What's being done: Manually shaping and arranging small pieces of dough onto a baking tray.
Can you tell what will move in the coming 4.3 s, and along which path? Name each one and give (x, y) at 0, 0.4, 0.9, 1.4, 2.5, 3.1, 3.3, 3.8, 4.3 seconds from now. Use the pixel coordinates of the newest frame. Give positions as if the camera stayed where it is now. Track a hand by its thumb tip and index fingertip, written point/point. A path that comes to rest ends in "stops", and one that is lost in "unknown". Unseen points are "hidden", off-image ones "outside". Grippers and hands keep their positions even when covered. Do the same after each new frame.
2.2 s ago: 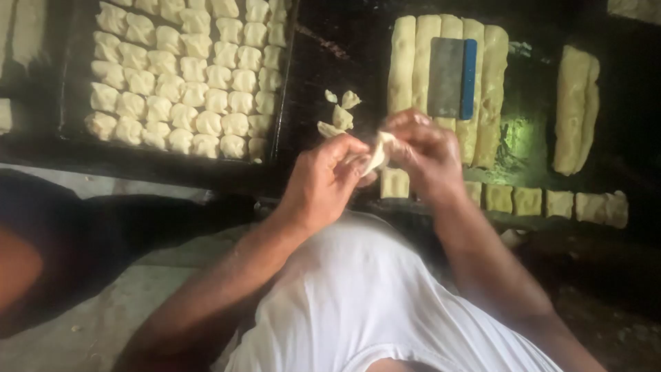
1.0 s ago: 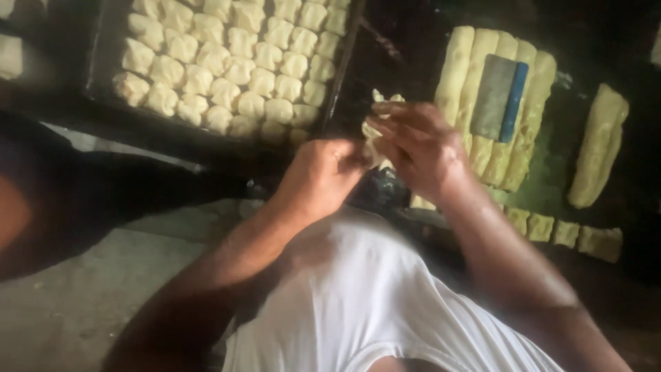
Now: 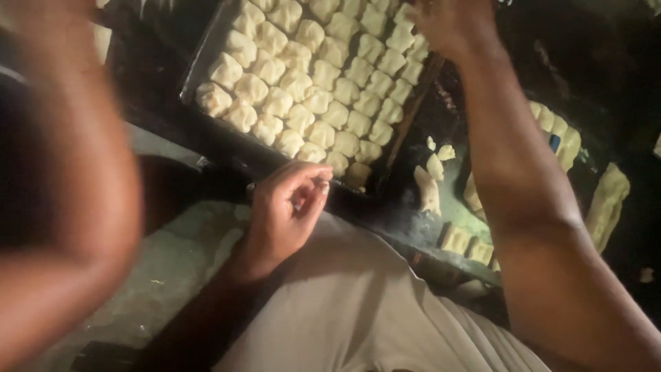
small piece of dough: (455, 239) (455, 239) (455, 239) (414, 194) (435, 184) (456, 200) (446, 208) (420, 183) (412, 171)
tiny dough scrap: (431, 144) (431, 144) (431, 144) (431, 144) (431, 144) (431, 144) (431, 144) (431, 144) (450, 149)
left hand: (326, 183)/(327, 168) (329, 192)/(330, 176) (363, 189)/(364, 175) (420, 202)/(424, 192) (439, 189)/(451, 188) (450, 218)/(434, 214) (461, 227)/(466, 204) (429, 193)/(431, 170) (419, 179)/(421, 154)
right hand: (408, 13)/outside (407, 11)/(419, 1) (489, 192)/(472, 189) (443, 214)/(441, 200) (435, 207)/(454, 192) (473, 206)/(466, 188) (459, 197)/(461, 185) (458, 171)/(450, 163) (455, 155)/(452, 147)

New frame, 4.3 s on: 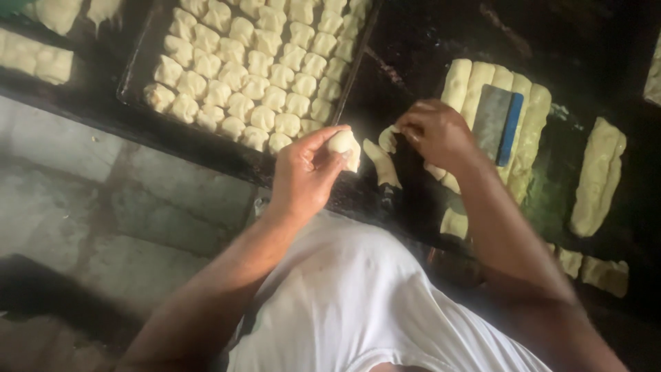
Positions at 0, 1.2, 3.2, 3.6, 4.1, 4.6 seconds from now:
small piece of dough: (345, 149) (323, 143) hidden hidden hidden hidden
small piece of dough: (454, 223) (454, 223) (454, 223) (369, 217) (314, 163) (354, 179)
dough scrap: (387, 141) (387, 141) (387, 141) (387, 141) (364, 150) hidden
left hand: (347, 154)/(347, 130) (304, 169)/(289, 121) (288, 157)/(293, 142) (364, 215)/(370, 194) (315, 164)/(308, 150) (363, 197)/(355, 115)
right hand: (402, 133)/(400, 127) (341, 125)/(342, 127) (477, 215)/(450, 204) (388, 216)/(383, 205) (375, 158)/(378, 149) (368, 191)/(364, 162)

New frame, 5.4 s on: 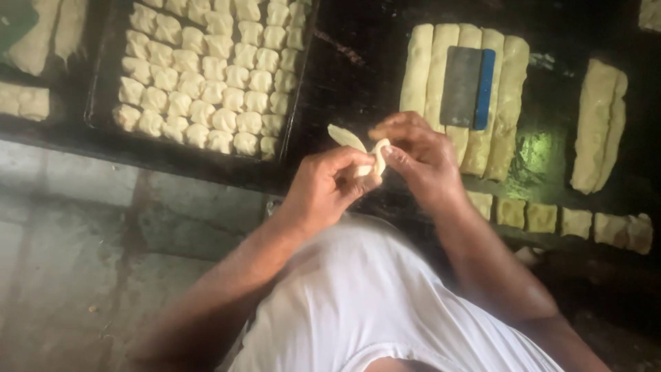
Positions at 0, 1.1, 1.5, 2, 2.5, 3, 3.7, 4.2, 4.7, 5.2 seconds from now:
small piece of dough: (376, 159) (351, 151) (349, 151) (334, 155) (348, 165) (350, 101) outside outside outside outside
left hand: (371, 175)/(368, 165) (356, 154)/(359, 147) (351, 155)/(354, 144) (331, 146)/(339, 140) (340, 160)/(352, 158) (319, 131)/(313, 97) (317, 33)/(305, 6) (208, 91)/(199, 58) (177, 92)/(161, 65) outside
right hand: (381, 154)/(376, 140) (362, 176)/(366, 165) (358, 186)/(355, 179) (392, 187)/(382, 155) (359, 160)/(360, 156) (369, 98)/(364, 91) (329, 7)/outside outside outside outside

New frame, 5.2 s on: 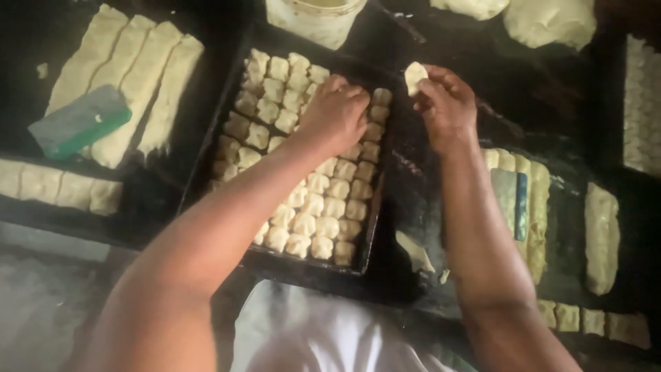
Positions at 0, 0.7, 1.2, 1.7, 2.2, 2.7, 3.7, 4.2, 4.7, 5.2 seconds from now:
small piece of dough: (415, 77) (369, 89) hidden hidden hidden hidden hidden hidden hidden hidden
left hand: (359, 122)/(358, 107) (342, 146)/(340, 137) (159, 264)/(151, 252) (154, 292)/(146, 279) (181, 294)/(174, 281) (184, 294)/(178, 282) (196, 294)/(191, 286) (202, 299)/(198, 293) (202, 300)/(199, 292) (188, 294)/(184, 288)
right hand: (415, 86)/(422, 70) (382, 103)/(374, 92) outside outside (276, 184)/(262, 140) (312, 118)/(322, 89) (242, 214)/(234, 173) (245, 208)/(246, 201) (308, 215)/(322, 232) outside/(332, 6)

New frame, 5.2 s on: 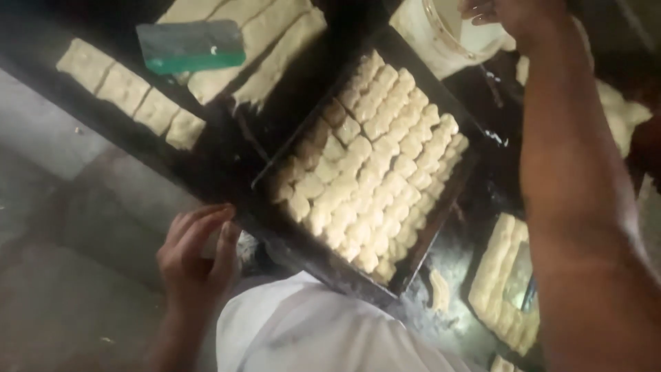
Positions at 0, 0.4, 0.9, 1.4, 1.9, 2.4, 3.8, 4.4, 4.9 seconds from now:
black baking tray of shaped dough: (370, 170) (370, 170) (370, 170) (370, 170) (370, 170) (370, 170) (370, 170) (370, 170) (391, 150)
left hand: (230, 222)/(228, 214) (211, 210)/(212, 202) (231, 202)/(235, 192) (239, 209)/(242, 198) (238, 218)/(239, 209) (245, 224)/(244, 216) (243, 201)/(245, 192) (262, 209)/(264, 198) (266, 199)/(274, 191)
right hand: outside/(469, 15) (469, 18)/(468, 43) (443, 143)/(446, 149) (397, 193)/(403, 210) (361, 226)/(366, 243) (309, 169)/(310, 190) (405, 120)/(432, 93) (385, 200)/(388, 211) (411, 226)/(447, 206)

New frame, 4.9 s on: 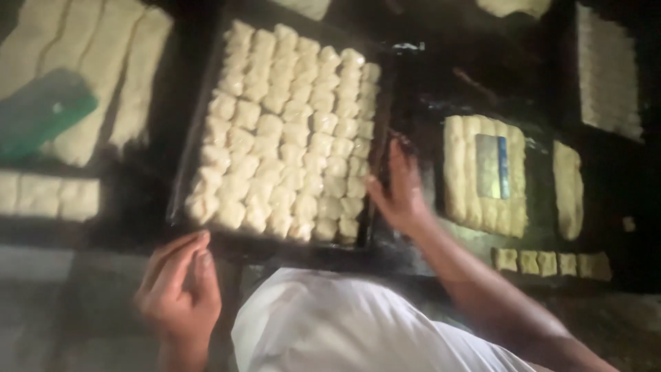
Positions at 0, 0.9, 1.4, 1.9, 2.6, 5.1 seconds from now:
black baking tray of shaped dough: (286, 134) (556, 83) (630, 20) (644, 19) outside hidden
left hand: (200, 246)/(201, 235) (308, 140)/(302, 135) (285, 145)/(272, 137) (270, 159)/(263, 153) (280, 142)/(276, 136) (226, 95)/(214, 82)
right hand: (367, 178)/(390, 141) (577, 155)/(598, 125) (642, 77)/(660, 71) unknown

